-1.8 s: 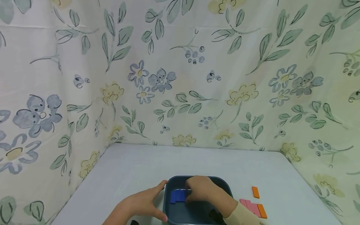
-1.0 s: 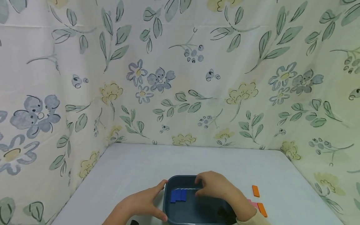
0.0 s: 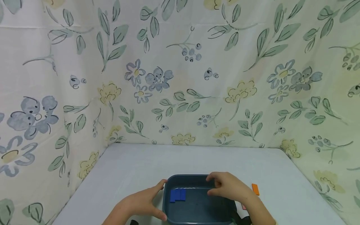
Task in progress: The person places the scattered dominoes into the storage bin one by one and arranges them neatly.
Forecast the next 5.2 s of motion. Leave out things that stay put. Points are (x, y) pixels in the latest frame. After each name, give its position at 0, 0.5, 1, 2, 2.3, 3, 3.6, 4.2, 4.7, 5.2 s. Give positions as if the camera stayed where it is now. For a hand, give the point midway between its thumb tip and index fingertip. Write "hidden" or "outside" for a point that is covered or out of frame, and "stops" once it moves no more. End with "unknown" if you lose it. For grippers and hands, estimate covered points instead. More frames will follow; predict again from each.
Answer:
orange domino: (255, 189) (255, 189) (255, 189) (255, 189) (255, 189) (255, 189) (254, 189) (254, 189) (248, 183) (235, 178)
right hand: (206, 189) (211, 187) (216, 185) (233, 180) (240, 180) (249, 182) (254, 190) (255, 191) (250, 185) (235, 182)

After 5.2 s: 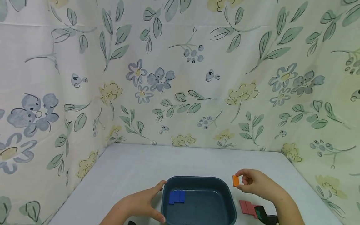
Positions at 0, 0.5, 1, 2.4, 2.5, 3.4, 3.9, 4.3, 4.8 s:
orange domino: (236, 181) (222, 183) (210, 182) (189, 193) (189, 194) (187, 196) stops
right hand: (236, 185) (222, 186) (210, 185) (189, 196) (189, 197) (188, 199) (194, 194) (210, 192) (229, 192)

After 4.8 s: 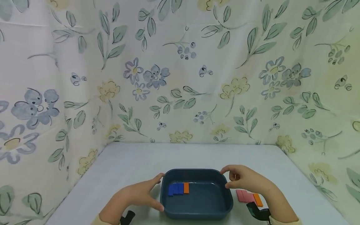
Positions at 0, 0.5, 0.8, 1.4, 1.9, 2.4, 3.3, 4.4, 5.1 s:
pink domino: (240, 196) (240, 196) (240, 196) (239, 195) (236, 192) (237, 184) (220, 183) (182, 196) (171, 200)
right hand: (223, 180) (239, 192) (242, 197) (241, 198) (239, 195) (239, 188) (222, 187) (183, 200) (171, 203)

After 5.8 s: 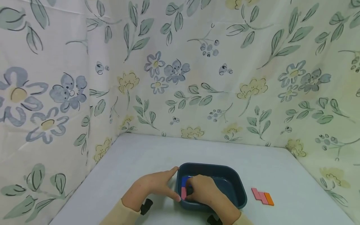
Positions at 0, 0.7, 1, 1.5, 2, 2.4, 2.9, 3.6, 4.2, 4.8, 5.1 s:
pink domino: (256, 194) (256, 194) (256, 194) (256, 194) (256, 194) (258, 193) (255, 191) (250, 177) (234, 184) (221, 184) (212, 183)
right hand: (185, 196) (199, 187) (215, 183) (241, 177) (255, 193) (258, 196) (256, 193) (250, 181) (235, 187) (221, 186) (213, 186)

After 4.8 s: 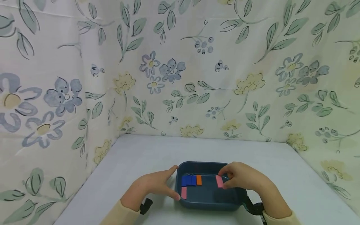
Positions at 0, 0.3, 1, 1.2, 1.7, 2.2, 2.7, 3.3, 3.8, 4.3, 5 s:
pink domino: (219, 181) (211, 181) (194, 189) (191, 190) stops
right hand: (219, 184) (211, 184) (195, 192) (192, 193) (189, 194) (191, 191) (206, 181) (239, 175) (256, 185) (265, 193) (263, 188)

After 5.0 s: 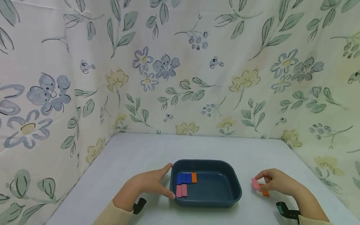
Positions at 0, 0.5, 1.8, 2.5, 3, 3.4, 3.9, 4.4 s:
pink domino: (255, 184) (238, 180) (190, 189) stops
orange domino: (265, 193) (265, 193) (265, 193) (265, 193) (265, 193) (265, 193) (262, 189) (258, 184)
right hand: (257, 186) (240, 182) (191, 191) (194, 190) (216, 174) (243, 169) (264, 191) (259, 186)

